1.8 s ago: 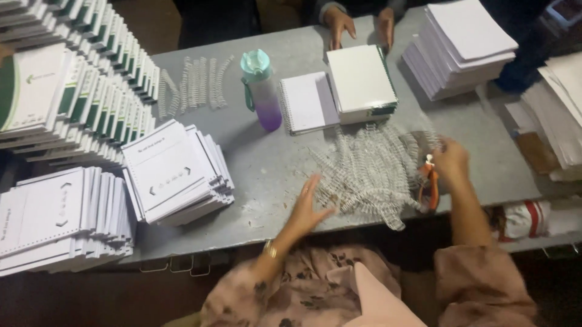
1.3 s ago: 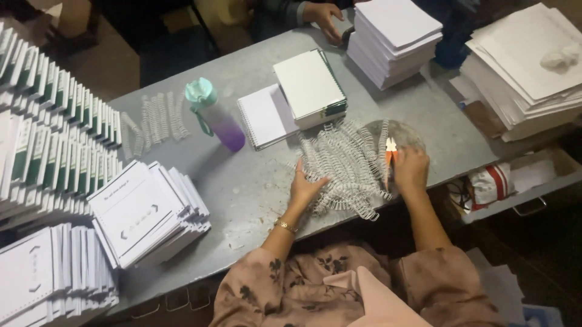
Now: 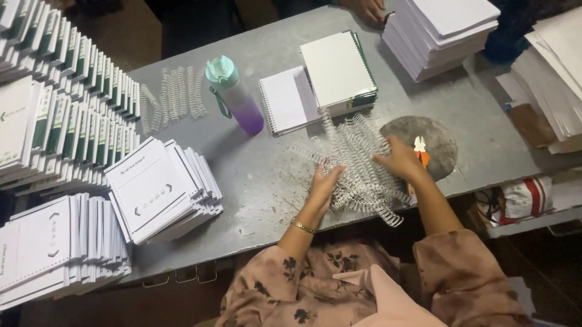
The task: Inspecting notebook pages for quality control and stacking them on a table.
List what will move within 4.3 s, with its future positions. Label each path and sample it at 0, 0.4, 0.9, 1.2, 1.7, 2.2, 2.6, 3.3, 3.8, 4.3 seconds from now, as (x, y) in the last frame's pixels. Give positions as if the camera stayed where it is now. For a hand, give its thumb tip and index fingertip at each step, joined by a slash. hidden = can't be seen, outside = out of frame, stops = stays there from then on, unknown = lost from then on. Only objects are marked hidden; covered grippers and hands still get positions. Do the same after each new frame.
pile of white wire binding coils: (356, 165) (354, 176) (400, 178) (471, 150) (483, 132) (471, 129) stops
stack of bound notebooks with cream cover: (337, 71) (337, 71) (337, 71) (337, 71) (337, 71) (338, 72) (338, 72) (368, 62) (378, 62) (380, 63)
left hand: (348, 164)/(320, 165) (332, 167)/(320, 173) (378, 164)/(349, 174) (438, 134)/(414, 141) (452, 117)/(440, 131) (344, 96)/(344, 93) (315, 66)/(314, 73) (345, 63)/(340, 75) (351, 64)/(346, 67) (285, 131)/(277, 115)
right hand: (371, 160)/(384, 144) (364, 174)/(376, 152) (412, 177)/(431, 145) (483, 146)/(505, 114) (492, 128)/(505, 111) (459, 109)/(479, 80) (354, 112)/(379, 76) (388, 99)/(405, 65) (401, 99)/(409, 59) (357, 169)/(353, 138)

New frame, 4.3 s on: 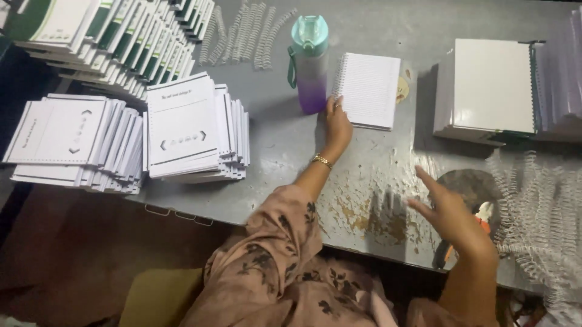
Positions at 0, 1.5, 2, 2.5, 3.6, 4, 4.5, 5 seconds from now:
spiral notebook with lined page: (367, 91) (381, 100) stops
teal and purple water bottle: (310, 65) (471, 148) hidden hidden hidden hidden hidden hidden
bundle of punched notebook pages: (182, 123) (182, 123) (182, 123) (182, 123) (182, 123) (176, 114) (176, 114) (202, 115)
right hand: (409, 204)/(420, 167) (460, 137)/(494, 128) unknown

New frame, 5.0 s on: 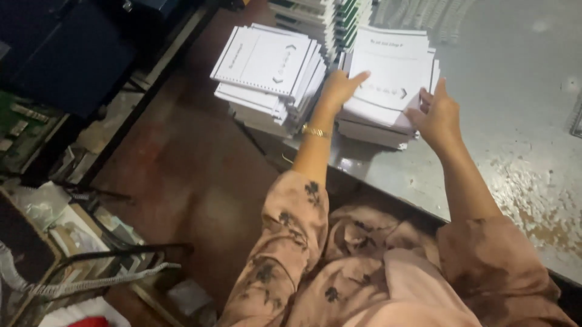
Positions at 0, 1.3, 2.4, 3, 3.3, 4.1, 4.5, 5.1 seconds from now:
bundle of punched notebook pages: (389, 77) (494, 204) (486, 207) (476, 209) (484, 212) (470, 205) (480, 207) (467, 210)
left hand: (369, 77)/(347, 80) (444, 193)/(439, 183) (441, 182)/(445, 174) (440, 193)/(435, 184) (435, 194)/(442, 194) (459, 200)/(446, 184) (487, 208)/(468, 176) (459, 197)/(451, 193)
right hand: (409, 111)/(442, 81) (530, 231)/(539, 222) (509, 221)/(515, 210) (500, 236)/(505, 224) (486, 249)/(499, 233) (438, 227)/(451, 209) (483, 226)/(488, 198) (506, 240)/(506, 214)

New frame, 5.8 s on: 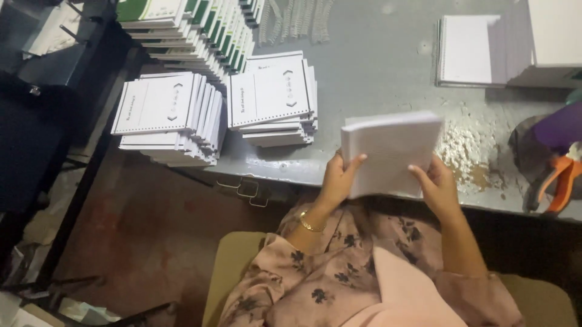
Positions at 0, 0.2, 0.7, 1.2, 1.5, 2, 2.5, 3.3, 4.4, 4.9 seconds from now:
bundle of punched notebook pages: (389, 154) (390, 154) (397, 160) (394, 158) (392, 159) (396, 158) (386, 172) (388, 167) (390, 135) (390, 133)
left hand: (367, 149)/(358, 160) (367, 156)/(363, 146) (375, 164)/(369, 150) (380, 171)/(369, 139) (383, 171)/(369, 140) (380, 162)/(376, 154) (367, 166)/(366, 164) (366, 159)/(347, 141) (386, 136)/(394, 131) (387, 136)/(394, 133)
right hand: (412, 168)/(413, 157) (410, 167)/(415, 154) (403, 168)/(412, 152) (399, 167)/(420, 138) (397, 168)/(413, 140) (404, 163)/(413, 160) (405, 170)/(409, 167) (398, 169)/(415, 172) (388, 139)/(415, 113) (390, 143)/(415, 114)

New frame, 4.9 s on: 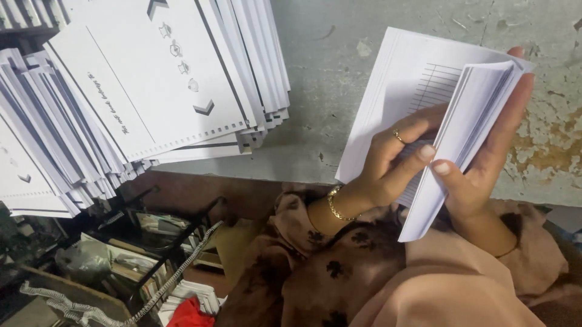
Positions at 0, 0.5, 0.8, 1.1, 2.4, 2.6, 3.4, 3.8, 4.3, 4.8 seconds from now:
bundle of punched notebook pages: (441, 127) (440, 128) (440, 128) (440, 129) (441, 129) (441, 129) (440, 129) (441, 128) (440, 129) (471, 147)
left hand: (432, 148)/(453, 111) (428, 151)/(436, 125) (432, 152)/(436, 125) (431, 151)/(438, 124) (430, 144)/(433, 111) (430, 146)/(438, 127) (432, 146)/(439, 125) (438, 149)/(438, 127) (436, 147)/(439, 125) (427, 132)/(432, 134)
right hand: (438, 156)/(530, 76) (436, 158)/(525, 78) (436, 157)/(525, 77) (437, 158)/(525, 77) (438, 160)/(524, 78) (438, 159)/(524, 78) (437, 159)/(524, 79) (435, 158)/(523, 78) (437, 158)/(523, 78) (476, 158)/(566, 96)

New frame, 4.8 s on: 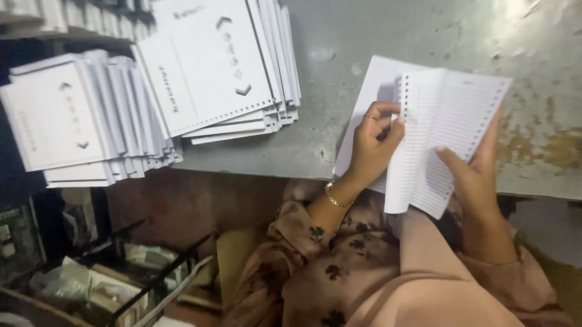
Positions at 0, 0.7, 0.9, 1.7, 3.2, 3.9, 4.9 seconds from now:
bundle of punched notebook pages: (436, 136) (416, 153) (418, 151) (440, 145) (433, 192) (448, 138) (376, 199)
single lined sheet of paper: (414, 136) outside outside outside stops
left hand: (404, 124)/(408, 127) outside outside (390, 142)/(375, 105) (416, 196)/(383, 156) (402, 167)/(384, 156) (456, 187)/(476, 164)
right hand: (442, 147)/(493, 99) (442, 157)/(520, 99) (440, 160)/(515, 102) (465, 170)/(488, 130) (452, 221)/(488, 168) (460, 134)/(467, 118) (460, 260)/(424, 223)

